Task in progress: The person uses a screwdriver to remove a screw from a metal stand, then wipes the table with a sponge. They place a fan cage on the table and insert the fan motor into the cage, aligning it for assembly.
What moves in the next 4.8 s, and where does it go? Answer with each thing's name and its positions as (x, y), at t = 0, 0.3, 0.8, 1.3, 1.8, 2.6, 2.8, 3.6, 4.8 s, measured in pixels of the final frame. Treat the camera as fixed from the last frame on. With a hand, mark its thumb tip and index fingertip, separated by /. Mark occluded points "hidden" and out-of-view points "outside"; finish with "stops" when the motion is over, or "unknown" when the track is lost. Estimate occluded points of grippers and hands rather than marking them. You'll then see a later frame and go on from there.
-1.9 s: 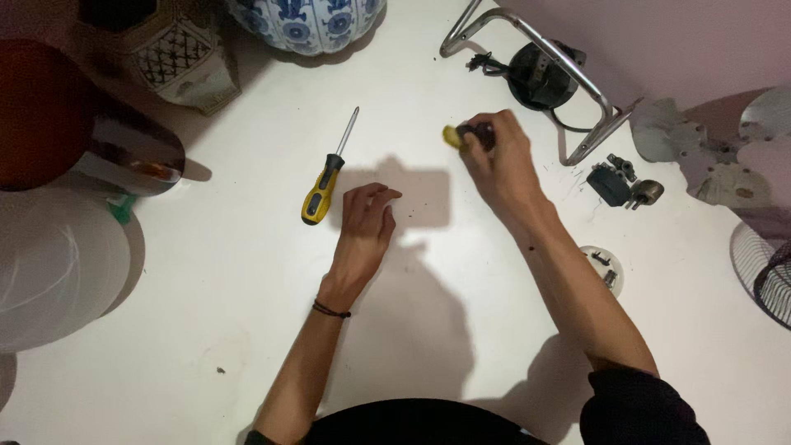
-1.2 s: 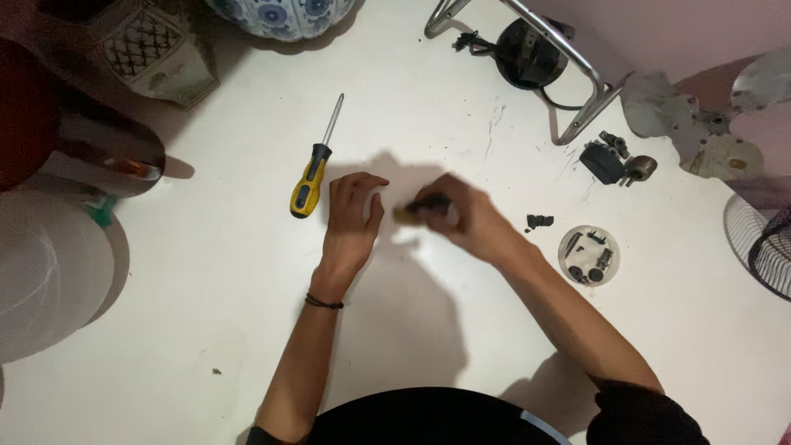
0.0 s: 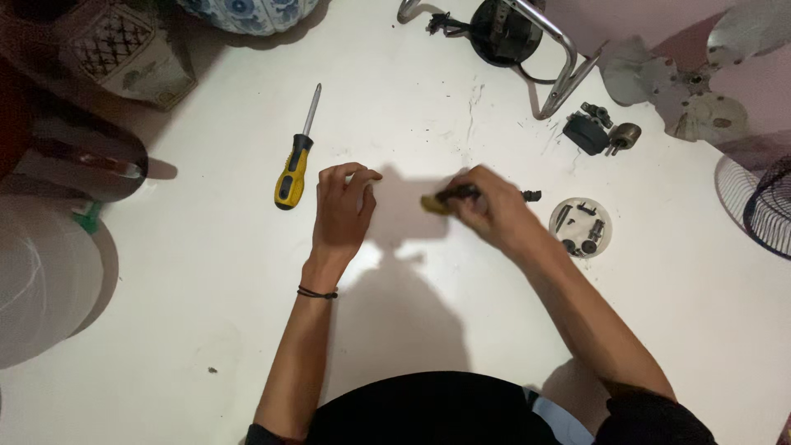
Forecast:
small black brush with yellow bristles: (450, 197) (496, 162) (521, 150) (523, 129) (505, 126) (414, 147) (397, 148) (402, 62) (452, 82)
left hand: (372, 191)/(379, 181) (372, 190)/(379, 182) (372, 187)/(379, 176) (371, 188)/(381, 174) (374, 177)/(384, 166) (357, 162)/(366, 143) (356, 157)/(364, 138) (365, 154)/(372, 134) (373, 153)/(383, 140)
right hand: (453, 205)/(452, 191) (489, 167)/(494, 155) (520, 157)/(523, 140) (525, 135)/(526, 119) (498, 131)/(504, 116) (415, 147)/(413, 136) (397, 150)/(394, 135) (397, 67)/(402, 56) (447, 90)/(452, 76)

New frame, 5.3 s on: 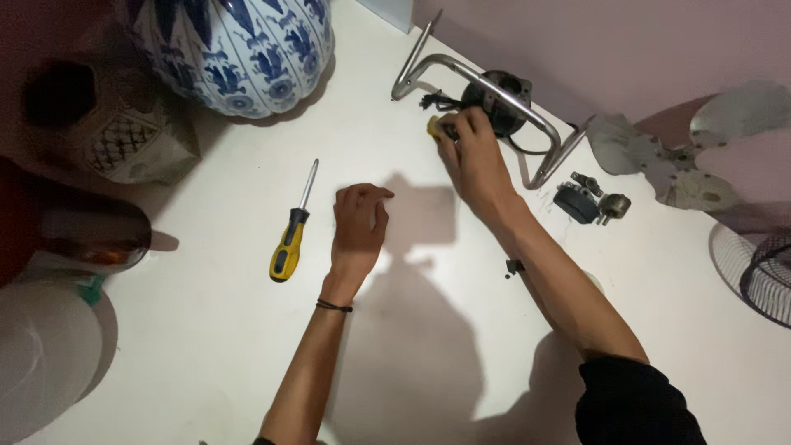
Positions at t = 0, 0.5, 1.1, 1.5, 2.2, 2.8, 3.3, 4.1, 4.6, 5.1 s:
small black brush with yellow bristles: (444, 127) (448, 152) (503, 201) (530, 196) (503, 168) (483, 143) (460, 124) (420, 107) (482, 164) (550, 199)
left hand: (381, 208)/(390, 196) (380, 206)/(388, 195) (381, 209)/(389, 198) (381, 209)/(391, 199) (392, 210)/(403, 199) (426, 192)/(435, 174) (426, 180)/(425, 147) (431, 178)/(405, 129) (432, 186)/(414, 139) (476, 191)/(481, 162)
right hand: (434, 136)/(438, 125) (447, 165)/(452, 149) (507, 214)/(509, 197) (524, 211)/(526, 197) (489, 195)/(488, 179) (475, 177)/(468, 150) (459, 160)/(451, 135) (424, 136)/(411, 112) (484, 177)/(480, 161) (552, 210)/(556, 193)

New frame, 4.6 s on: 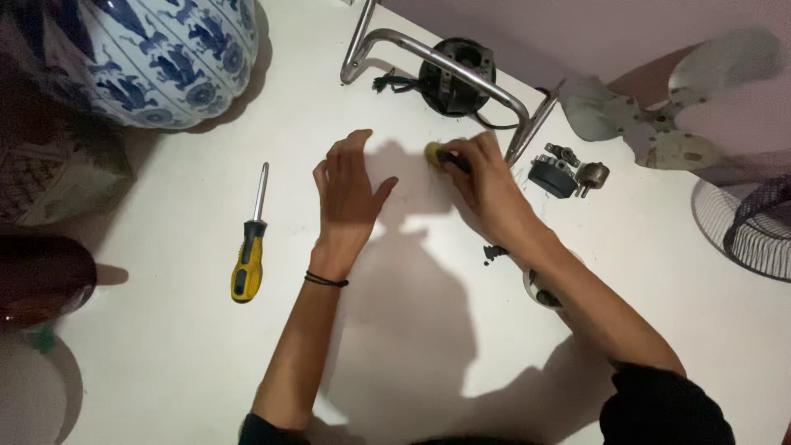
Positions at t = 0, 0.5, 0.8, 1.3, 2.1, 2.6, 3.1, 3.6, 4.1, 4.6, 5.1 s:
small black brush with yellow bristles: (447, 157) (523, 187) (517, 183) (516, 185) (506, 158) (506, 135) (577, 106) (521, 100) (556, 78) (572, 83) (578, 95)
bent chrome tube fan stand: (451, 67) (451, 67) (451, 67) (442, 47) (390, 41) (393, 39) (420, 58) (433, 70) (438, 56) (441, 50) (429, 76)
left hand: (397, 183)/(371, 134) (444, 186)/(446, 154) (508, 138)/(491, 99) (512, 104)/(505, 93) (468, 127)/(468, 108) (470, 125)/(469, 107) (486, 139)/(481, 124) (502, 139)/(498, 126) (509, 125)/(501, 111) (514, 120)/(504, 107) (497, 153)/(486, 140)
right hand: (451, 172)/(445, 153) (526, 199)/(530, 181) (524, 196)/(525, 175) (523, 197)/(524, 178) (510, 160)/(508, 148) (511, 138)/(513, 128) (587, 109)/(597, 97) (530, 89)/(530, 80) (568, 70)/(573, 58) (582, 84)/(587, 73) (584, 103)/(594, 81)

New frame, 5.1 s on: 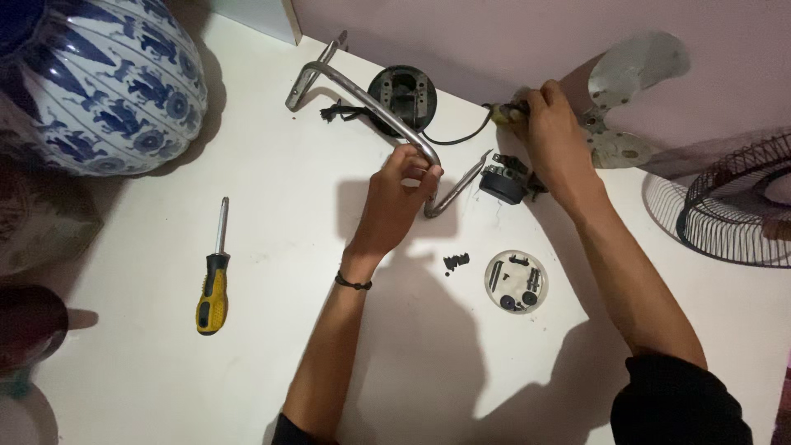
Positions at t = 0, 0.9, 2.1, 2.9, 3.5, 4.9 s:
small black brush with yellow bristles: (512, 112) (470, 109) (543, 264) (572, 282) (567, 284) hidden
bent chrome tube fan stand: (376, 108) (382, 103) (418, 123) stops
left hand: (440, 170)/(431, 160) (446, 164)/(435, 144) (513, 286)/(520, 270) (538, 325)/(552, 270) (540, 318)/(556, 262) (470, 272)/(479, 267)
right hand: (518, 119)/(523, 99) (476, 108)/(482, 97) (555, 250)/(561, 233) (578, 262)/(576, 251) (578, 261)/(578, 254) (541, 267)/(539, 259)

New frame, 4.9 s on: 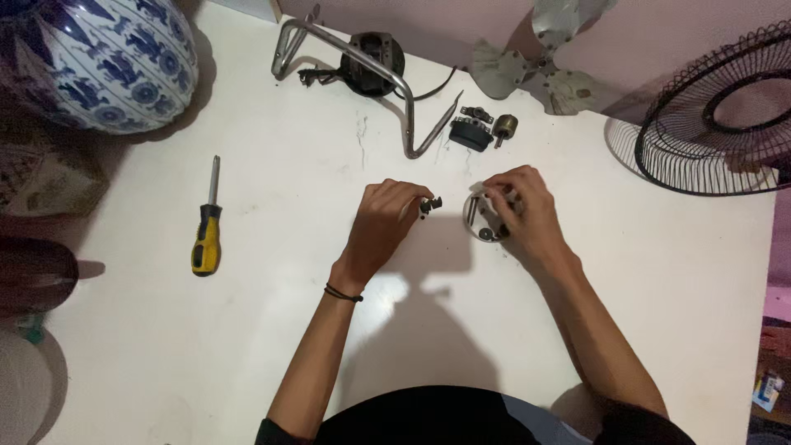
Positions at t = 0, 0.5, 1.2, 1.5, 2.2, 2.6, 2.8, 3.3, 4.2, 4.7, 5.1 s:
black wire fan cage: (735, 105) (735, 105) (735, 105) (735, 105) (703, 119) (705, 124) (703, 123) (698, 129) (550, 158) (416, 195) (361, 221)
left hand: (420, 202)/(426, 195) (502, 182)/(511, 173) (607, 159)/(626, 127) (623, 151)/(639, 104) (641, 127)/(638, 82) (638, 128)/(639, 72) (635, 128)/(637, 73) (625, 143)/(640, 86) (474, 209)/(463, 144) (345, 263)/(318, 214) (291, 301)/(259, 256)
right hand: (490, 193)/(489, 186) (540, 201)/(537, 194) outside outside outside (788, 184)/outside (784, 185)/outside (774, 184)/(788, 176) (639, 227)/(654, 211) (506, 236)/(518, 210) (451, 252)/(460, 226)

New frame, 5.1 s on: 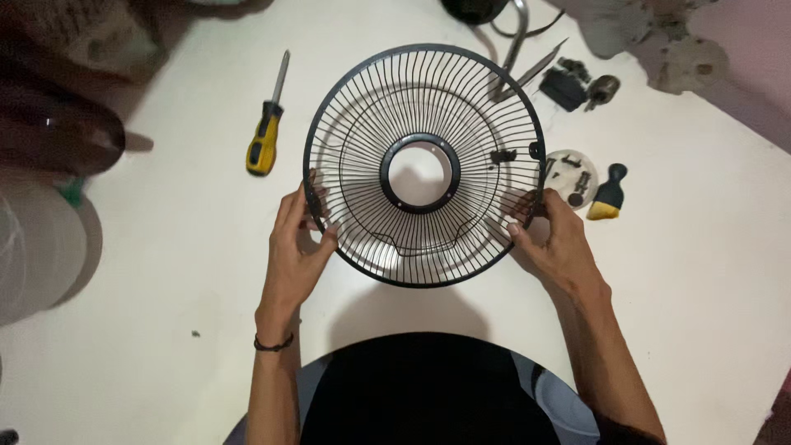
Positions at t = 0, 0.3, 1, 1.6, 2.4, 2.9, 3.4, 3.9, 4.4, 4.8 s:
black wire fan cage: (421, 168) (408, 178) (407, 184) (401, 181) stops
yellow and black screwdriver: (269, 117) (269, 117) (269, 117) (267, 124) (343, 140) (494, 168) (565, 174) (539, 210) (544, 204) (549, 195)
left hand: (335, 230)/(315, 176) (322, 236)/(302, 181) (326, 230)/(303, 183) (274, 167)/(251, 147) (318, 181)/(282, 130) (448, 180)/(455, 125) (474, 189)/(482, 149) (509, 251)/(511, 212) (509, 245)/(514, 208) (498, 225)/(501, 196)
right hand: (511, 226)/(528, 201) (493, 229)/(510, 208) (489, 229)/(506, 218) (511, 200)/(518, 198) (428, 184)/(419, 143) (488, 190)/(499, 147) (564, 181)/(586, 162) (534, 212)/(548, 207) (537, 201)/(551, 203) (535, 202)/(552, 199)

